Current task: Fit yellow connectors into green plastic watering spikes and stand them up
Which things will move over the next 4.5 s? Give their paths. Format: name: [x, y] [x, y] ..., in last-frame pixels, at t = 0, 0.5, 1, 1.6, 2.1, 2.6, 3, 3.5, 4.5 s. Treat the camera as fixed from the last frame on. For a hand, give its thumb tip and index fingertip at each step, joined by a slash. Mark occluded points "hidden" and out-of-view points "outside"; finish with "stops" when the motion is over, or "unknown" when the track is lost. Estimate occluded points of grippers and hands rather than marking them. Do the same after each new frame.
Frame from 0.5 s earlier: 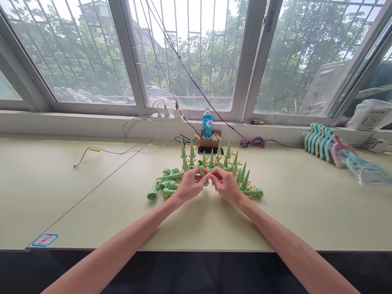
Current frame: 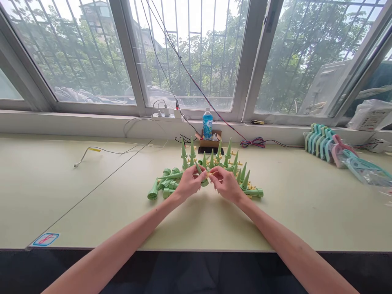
right hand: [210, 175]/[210, 176] [210, 175]/[212, 182] [210, 172]/[216, 184] [210, 175]/[212, 180] [210, 173]/[215, 182] stops

